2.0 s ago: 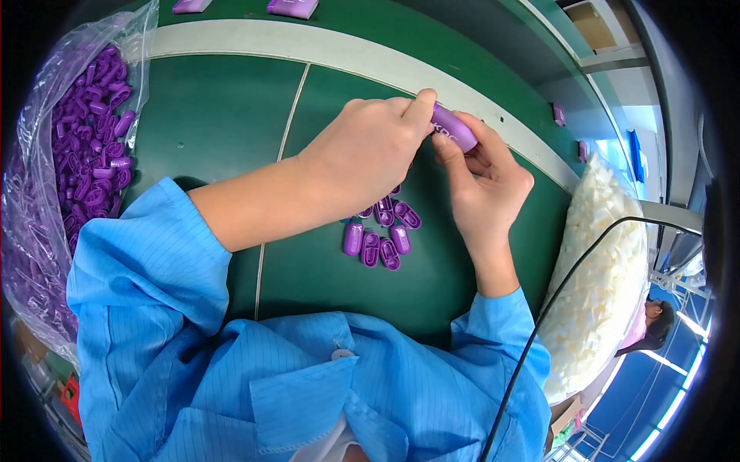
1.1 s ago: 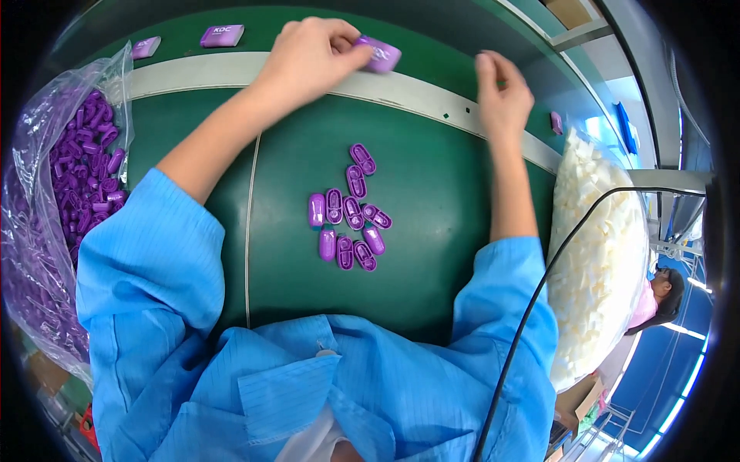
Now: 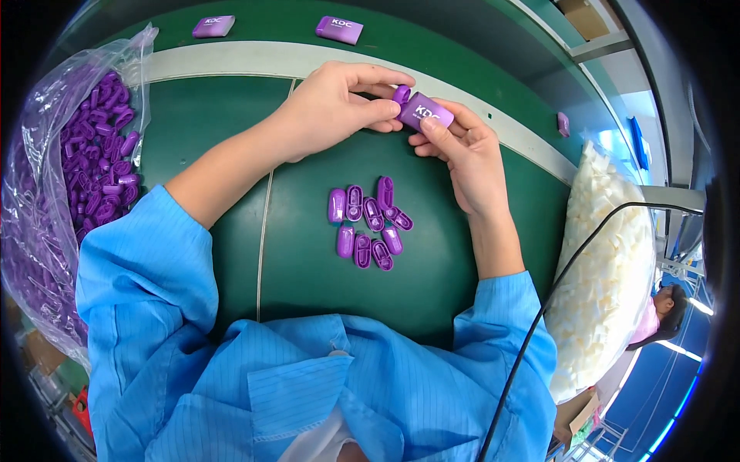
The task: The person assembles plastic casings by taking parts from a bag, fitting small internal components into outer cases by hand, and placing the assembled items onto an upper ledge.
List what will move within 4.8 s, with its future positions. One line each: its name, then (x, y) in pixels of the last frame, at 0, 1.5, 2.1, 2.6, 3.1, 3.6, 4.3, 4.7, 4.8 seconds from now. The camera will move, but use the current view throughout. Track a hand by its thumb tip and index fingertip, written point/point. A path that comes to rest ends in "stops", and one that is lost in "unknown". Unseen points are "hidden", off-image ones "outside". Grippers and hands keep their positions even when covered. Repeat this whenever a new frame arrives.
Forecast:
purple KDC outer case: (427, 113) (397, 66) (167, 36) stops
purple KDC outer case: (563, 124) (563, 124) (507, 89) (436, 122) (426, 112) (419, 120) (422, 117) (420, 123) (420, 125)
small purple oval cap: (401, 95) (380, 56) hidden hidden hidden hidden hidden hidden hidden
small purple oval cap: (385, 193) (385, 193) (385, 193) (396, 93) (404, 98) (405, 112) (404, 107) (404, 114) (403, 115)
left hand: (392, 106)/(410, 85) (386, 66)/(375, 45) (389, 122)/(384, 106) (398, 119)/(399, 104) (400, 116)/(402, 104) (401, 123)/(406, 112) (402, 121)/(406, 112) (402, 136)/(403, 120) (397, 140)/(398, 114)
right hand: (425, 121)/(420, 105) (455, 88)/(469, 75) (506, 87)/(506, 81) (447, 124)/(436, 112) (430, 122)/(430, 104) (425, 132)/(422, 111) (426, 133)/(425, 111) (424, 142)/(429, 117) (419, 141)/(428, 116)

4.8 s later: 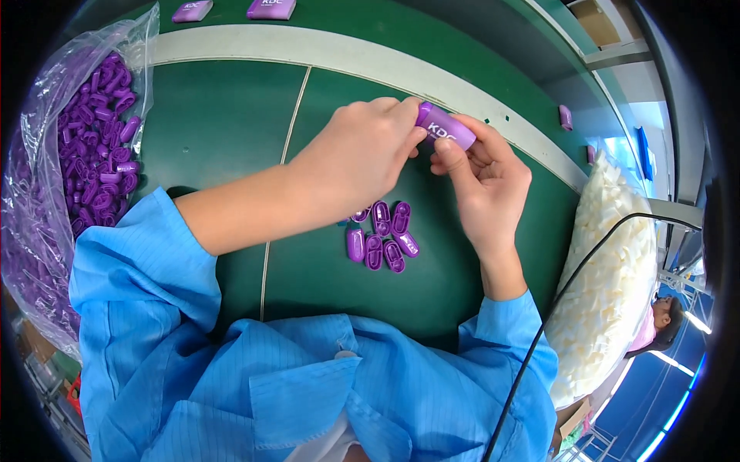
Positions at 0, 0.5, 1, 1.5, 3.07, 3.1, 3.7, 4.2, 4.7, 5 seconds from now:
purple KDC outer case: (447, 128) (447, 120) (448, 131) (418, 43) (271, 3) stops
purple KDC outer case: (565, 117) (565, 117) (565, 117) (544, 96) (460, 118) (458, 119) (450, 116) (460, 116) (444, 57) (409, 24)
purple KDC outer case: (591, 154) (591, 154) (591, 154) (591, 154) (591, 154) (591, 154) (591, 154) (591, 154) (591, 154) (542, 97)
small purple oval cap: (342, 205) (342, 205) (342, 205) (342, 205) (434, 104) (433, 105) (428, 102) (424, 100) hidden hidden
left hand: (414, 140)/(416, 112) (392, 120)/(425, 89) (401, 136)/(429, 98) (393, 41)/(390, 25) (431, 112)/(436, 94) (431, 114)/(436, 94) (420, 117)/(433, 88) (417, 116)/(427, 87) (417, 49)/(417, 36) (392, 24)/(387, 14)
right hand: (437, 142)/(446, 116) (447, 126)/(442, 111) (435, 138)/(443, 114) (526, 84)/(541, 79) (451, 127)/(451, 104) (452, 127)/(452, 104) (437, 124)/(445, 105) (436, 118)/(437, 102) (495, 90)/(512, 79) (535, 92)/(551, 96)

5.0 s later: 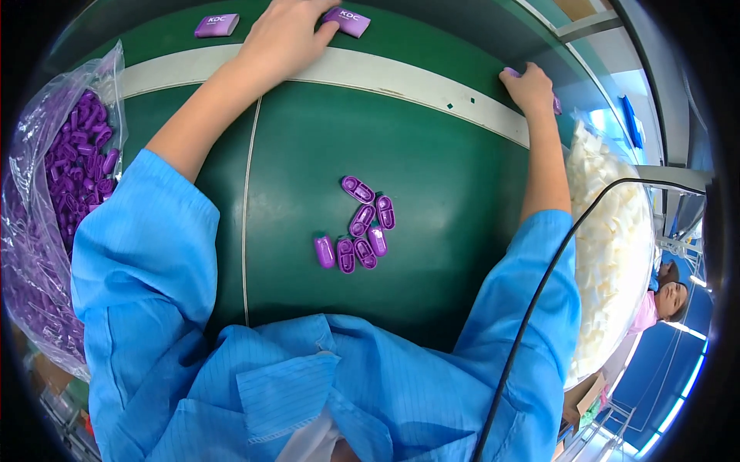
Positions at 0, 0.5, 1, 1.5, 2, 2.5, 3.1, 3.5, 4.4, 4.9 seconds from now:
purple KDC outer case: (349, 22) (253, 19) stops
purple KDC outer case: (511, 74) (405, 124) (397, 110) (397, 115) (383, 123) (401, 109) (376, 54) (250, 22) stops
purple KDC outer case: (557, 106) (557, 106) (557, 106) (557, 106) (557, 106) (557, 106) (557, 106) (509, 62) (419, 111) (411, 124)
small purple oval cap: (357, 189) (372, 146) (382, 97) (386, 102) (383, 105) (384, 97) hidden hidden hidden hidden
small purple oval cap: (385, 211) (385, 211) (385, 211) (385, 211) (385, 211) (385, 211) (385, 211) (385, 211) (384, 95) (390, 107)
left hand: (342, 24)/(337, 14) (361, 156)/(370, 140) (380, 109)/(386, 95) (383, 119)/(389, 99) (373, 137)/(380, 93) (377, 113)/(390, 81) (361, 50)/(365, 42) (390, 131)/(395, 111) (386, 110)/(395, 89) (386, 125)/(392, 106)
right hand: (505, 70)/(523, 73) (425, 111)/(415, 104) (408, 120)/(405, 102) (408, 127)/(408, 104) (391, 132)/(397, 111) (394, 123)/(394, 104) (438, 64)/(451, 58) (497, 60)/(517, 58) (426, 114)/(415, 107) (409, 129)/(405, 109)

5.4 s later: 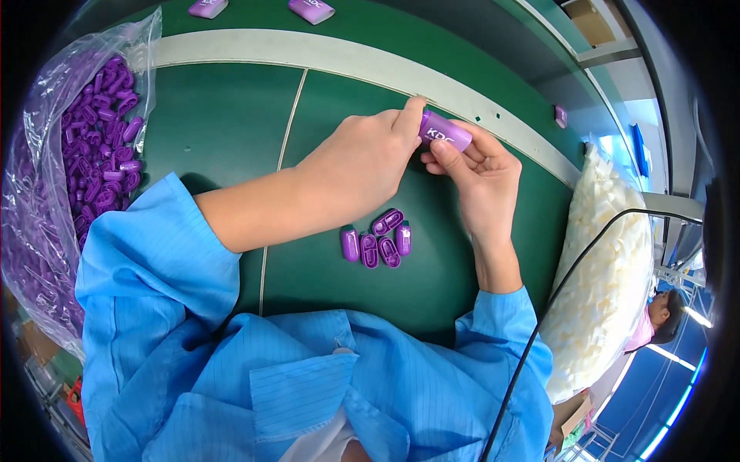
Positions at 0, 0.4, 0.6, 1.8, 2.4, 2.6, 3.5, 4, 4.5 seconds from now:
purple KDC outer case: (445, 133) (463, 127) (451, 99) (362, 11) stops
purple KDC outer case: (560, 115) (560, 115) (560, 115) (490, 107) (479, 109) (463, 109) (459, 117) (460, 115) (468, 116)
small purple oval cap: (425, 121) (428, 118) (416, 83) hidden hidden hidden hidden hidden hidden
small purple oval cap: (402, 239) (402, 239) (402, 239) (421, 156) (442, 94) (436, 93) (438, 105) (436, 104) (442, 105)
small purple oval cap: (388, 252) (388, 252) (388, 252) (405, 159) (394, 168) stops
left hand: (412, 146)/(425, 109) (414, 133)/(425, 96) (417, 96)/(415, 69) (408, 162)/(447, 126) (430, 113)/(432, 94) (429, 103)/(431, 95) (424, 120)/(430, 106) (424, 109)/(443, 99) (414, 131)/(432, 87)
right hand: (436, 143)/(439, 123) (436, 137)/(440, 115) (441, 116)/(450, 99) (480, 97)/(472, 99) (476, 108)/(464, 100) (452, 113)/(447, 98) (449, 123)/(450, 102) (459, 115)/(442, 108) (450, 122)/(452, 103)

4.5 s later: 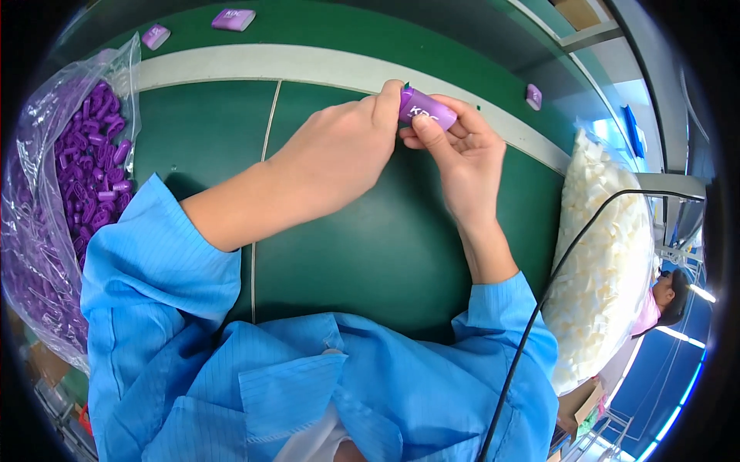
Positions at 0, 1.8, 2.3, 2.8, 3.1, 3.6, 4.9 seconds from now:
purple KDC outer case: (428, 111) (257, 28) stops
purple KDC outer case: (533, 96) (402, 116) (400, 122) (387, 123) (383, 116) (389, 118) (353, 38)
purple KDC outer case: hidden (552, 114) (552, 114) (552, 114) (552, 114) (552, 114) (539, 95)
left hand: (384, 132)/(399, 86) (378, 118)/(384, 100) (375, 126)/(383, 105) (367, 148)/(376, 98) (358, 133)/(373, 92) (374, 104)/(390, 90) (349, 36)/(346, 21)
right hand: (419, 118)/(421, 99) (402, 121)/(397, 104) (401, 133)/(398, 110) (393, 132)/(399, 113) (392, 119)/(395, 105) (399, 118)/(385, 113) (529, 91)/(553, 89)

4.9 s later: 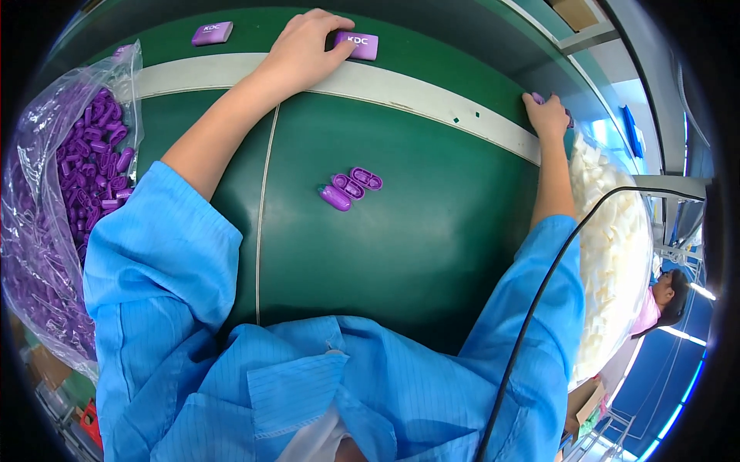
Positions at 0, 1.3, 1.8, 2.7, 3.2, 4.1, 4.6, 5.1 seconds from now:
purple KDC outer case: (356, 46) (188, 43) stops
purple KDC outer case: (538, 99) (419, 120) (412, 125) (412, 123) (417, 121) (411, 121) (405, 127) (392, 89)
small purple oval cap: (367, 178) (384, 103) (382, 123) (386, 105) (386, 110) (385, 112) (380, 94) (376, 80)
left hand: (351, 43)/(348, 27) (389, 118)/(393, 105) (390, 144)/(399, 118) (382, 117)/(389, 100) (385, 119)/(393, 103) (389, 124)/(396, 105) (376, 137)/(390, 101) (375, 82)/(372, 66)
right hand: (528, 95)/(552, 93) (411, 130)/(405, 111) (407, 136)/(404, 115) (412, 129)/(407, 114) (415, 129)/(411, 111) (413, 135)/(414, 114) (407, 133)/(412, 117) (414, 104)/(425, 88)

